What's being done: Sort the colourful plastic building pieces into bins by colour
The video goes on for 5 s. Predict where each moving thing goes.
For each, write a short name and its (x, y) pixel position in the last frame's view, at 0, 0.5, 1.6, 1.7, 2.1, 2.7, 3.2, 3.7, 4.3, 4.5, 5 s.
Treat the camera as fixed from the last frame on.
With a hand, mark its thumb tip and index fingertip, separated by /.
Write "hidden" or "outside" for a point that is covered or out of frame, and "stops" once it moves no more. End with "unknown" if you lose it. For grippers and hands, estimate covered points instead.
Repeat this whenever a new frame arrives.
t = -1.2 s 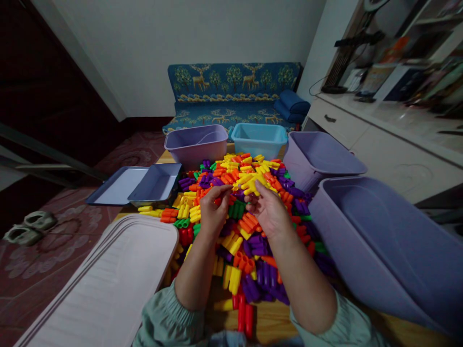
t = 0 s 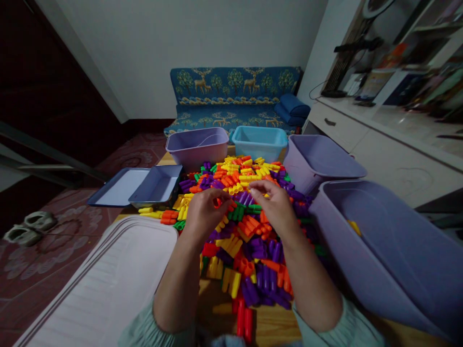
bunch of purple building pieces: hidden (246, 201) (244, 207) (244, 207) (247, 201) (230, 198) (211, 190) (214, 191) (216, 191) (217, 194) (215, 191)
green building piece: hidden hidden hidden hidden hidden hidden hidden hidden (244, 200) (241, 197) (238, 180)
left hand: (229, 202)/(231, 201) (230, 225)/(242, 208) (226, 200)/(224, 202) (230, 200)/(228, 203) (239, 202)/(239, 201) (241, 198)/(239, 189) (221, 189)/(220, 195) (224, 193)/(221, 202) (226, 191)/(225, 196) (228, 189)/(224, 185) (223, 191)/(216, 181)
right hand: (253, 189)/(250, 185) (248, 206)/(243, 189) (240, 210)/(239, 206) (242, 210)/(239, 204) (245, 204)/(240, 197) (238, 206)/(228, 188) (244, 204)/(239, 195) (243, 215)/(239, 212) (248, 199)/(245, 197) (244, 198)/(241, 190) (272, 191)/(275, 176)

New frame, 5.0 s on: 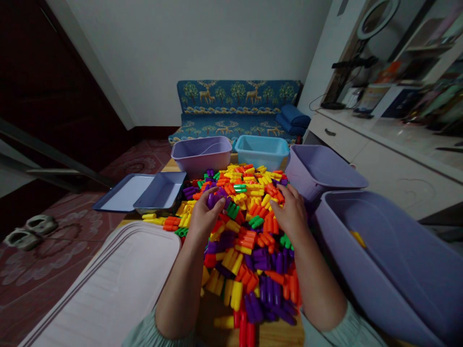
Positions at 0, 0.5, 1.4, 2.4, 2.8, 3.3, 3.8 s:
bunch of purple building pieces: (218, 199) (221, 199) (220, 199) (208, 197) (209, 197) (211, 196) (224, 203)
left hand: (226, 199)/(219, 189) (231, 205)/(224, 188) (224, 207)/(227, 197) (200, 188)/(208, 189) (201, 189)/(209, 190) (210, 189)/(212, 189) (233, 198)/(230, 191)
right hand: (274, 200)/(277, 185) (270, 206)/(261, 197) (244, 213)/(239, 206) (227, 227)/(218, 221) (224, 235)/(214, 227) (229, 226)/(220, 220) (239, 208)/(236, 204)

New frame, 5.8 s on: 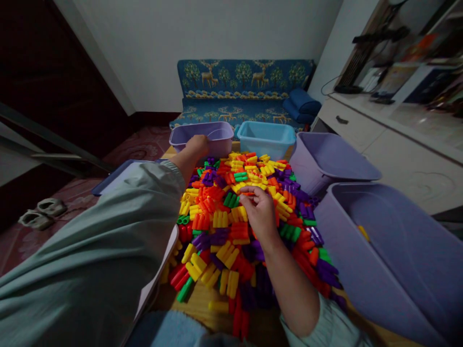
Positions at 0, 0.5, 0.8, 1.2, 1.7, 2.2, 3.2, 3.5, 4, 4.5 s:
handful of yellow building pieces: hidden hidden hidden hidden hidden hidden (214, 191) (217, 195) (220, 199) (215, 198)
left hand: (212, 143)/(211, 140) (202, 147)/(205, 148) (206, 149)/(208, 145) (226, 174)/(228, 170) (225, 196)/(226, 194) (225, 227)/(226, 210) (225, 188)/(222, 184) (224, 194)/(224, 182) (220, 186)/(227, 183) (221, 186)/(225, 186)
right hand: (241, 195)/(240, 191) (242, 195)/(241, 192) (241, 196)/(240, 193) (250, 191)/(247, 188) (277, 205)/(275, 196) (246, 206)/(245, 200) (250, 194)/(242, 177) (257, 199)/(253, 183) (244, 204)/(245, 194) (249, 198)/(245, 194)

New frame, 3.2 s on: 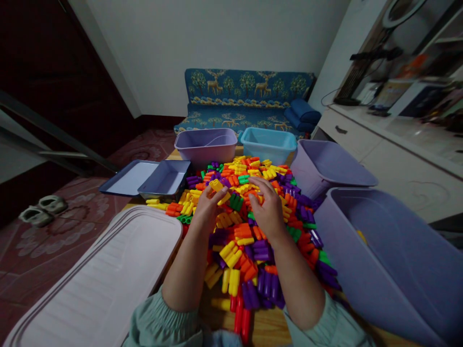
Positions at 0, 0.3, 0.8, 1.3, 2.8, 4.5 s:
handful of yellow building pieces: (219, 191) (222, 195) (224, 199) (220, 197) (227, 196) hidden
left hand: (230, 188)/(226, 185) (229, 194)/(228, 183) (225, 186)/(232, 184) (227, 187)/(229, 187) (240, 197)/(240, 190) (260, 151)/(261, 131)
right hand: (254, 195)/(247, 179) (259, 201)/(255, 185) (247, 205)/(248, 195) (251, 199)/(248, 196) (256, 185)/(252, 189) (267, 148)/(278, 137)

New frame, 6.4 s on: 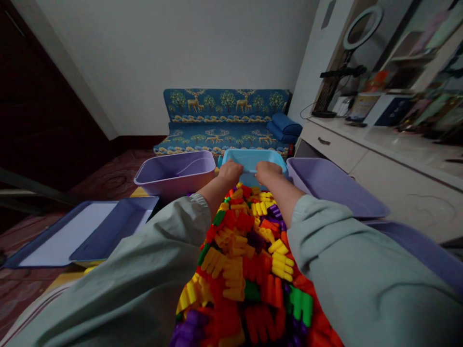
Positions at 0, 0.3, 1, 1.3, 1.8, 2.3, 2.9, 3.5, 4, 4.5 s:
small cluster of yellow building pieces: hidden hidden hidden hidden (232, 241) (224, 238) (226, 244) (229, 243) (227, 239) (233, 247)
left hand: (236, 174)/(239, 175) (237, 174)/(239, 175) (222, 224)/(226, 213) (227, 253)/(222, 235) (219, 253)/(229, 229) (217, 238)/(216, 220) (218, 238)/(223, 222) (217, 238)/(222, 226) (215, 236)/(222, 225) (224, 240)/(227, 228)
right hand: (256, 176)/(258, 174) (257, 176)/(259, 175) (242, 214)/(239, 211) (241, 244)/(239, 231) (237, 251)/(228, 233) (221, 249)/(222, 231) (219, 254)/(224, 236) (222, 250)/(218, 241) (219, 252)/(218, 234) (224, 251)/(223, 245)

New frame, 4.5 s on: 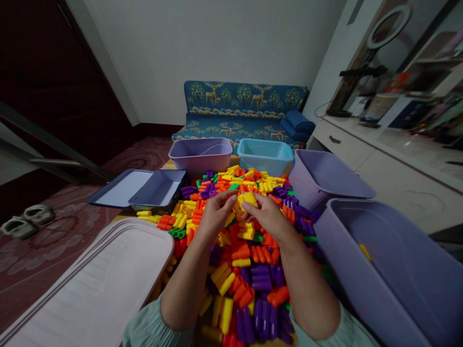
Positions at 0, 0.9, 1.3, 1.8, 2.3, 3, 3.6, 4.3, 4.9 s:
small cluster of yellow building pieces: (245, 202) (242, 204) (241, 200) (237, 200) (242, 208) (247, 205) (235, 205) (240, 207) (233, 212)
left hand: (240, 195)/(241, 192) (241, 195)/(242, 192) (217, 183)/(228, 187) (241, 206)/(241, 186) (235, 214)/(239, 210) (237, 208)/(237, 204) (230, 202)/(234, 204) (222, 222)/(222, 216) (218, 247)/(227, 239)
right hand: (240, 202)/(238, 201) (238, 203)/(241, 200) (242, 197)/(243, 193) (241, 203)/(239, 190) (248, 205)/(245, 206) (257, 196)/(254, 195) (239, 210)/(231, 200) (247, 203)/(247, 204) (235, 216)/(230, 212)

